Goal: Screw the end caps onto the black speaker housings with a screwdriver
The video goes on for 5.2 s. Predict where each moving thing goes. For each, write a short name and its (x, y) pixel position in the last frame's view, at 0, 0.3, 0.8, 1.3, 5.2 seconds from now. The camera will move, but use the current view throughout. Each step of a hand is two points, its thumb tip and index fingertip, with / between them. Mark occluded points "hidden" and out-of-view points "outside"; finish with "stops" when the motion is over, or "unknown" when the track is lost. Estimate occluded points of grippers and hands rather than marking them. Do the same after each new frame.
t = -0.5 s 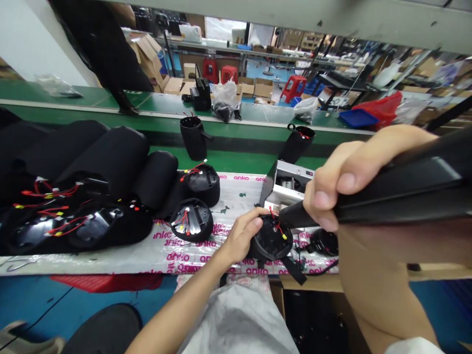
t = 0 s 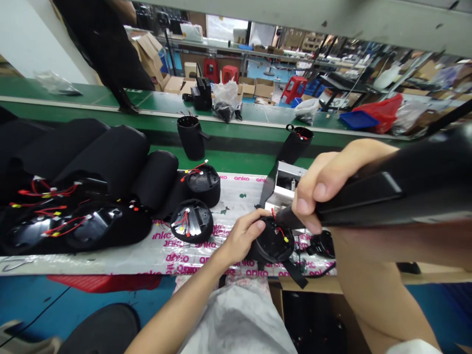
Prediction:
black electric screwdriver: hidden hidden hidden (346, 158) (455, 211)
black cylindrical speaker housing: (272, 240) (272, 241) (273, 241) (269, 242) (259, 245)
left hand: (267, 219)/(279, 221) (269, 221)/(280, 224) (265, 220)/(280, 222) (263, 253)/(259, 213) (263, 222)/(275, 231)

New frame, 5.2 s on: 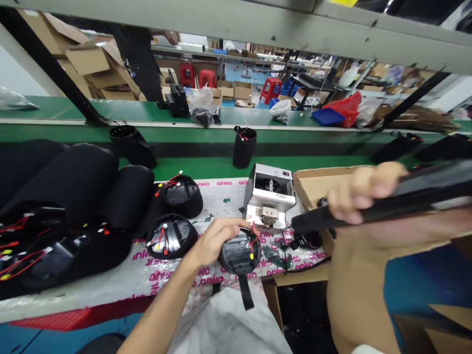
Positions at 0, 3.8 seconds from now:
black electric screwdriver: (383, 202) (265, 237)
black cylindrical speaker housing: (240, 251) (239, 239)
left hand: (241, 227)/(255, 234) (254, 260)/(226, 219)
right hand: (466, 194)/(352, 193) (293, 245)/(292, 236)

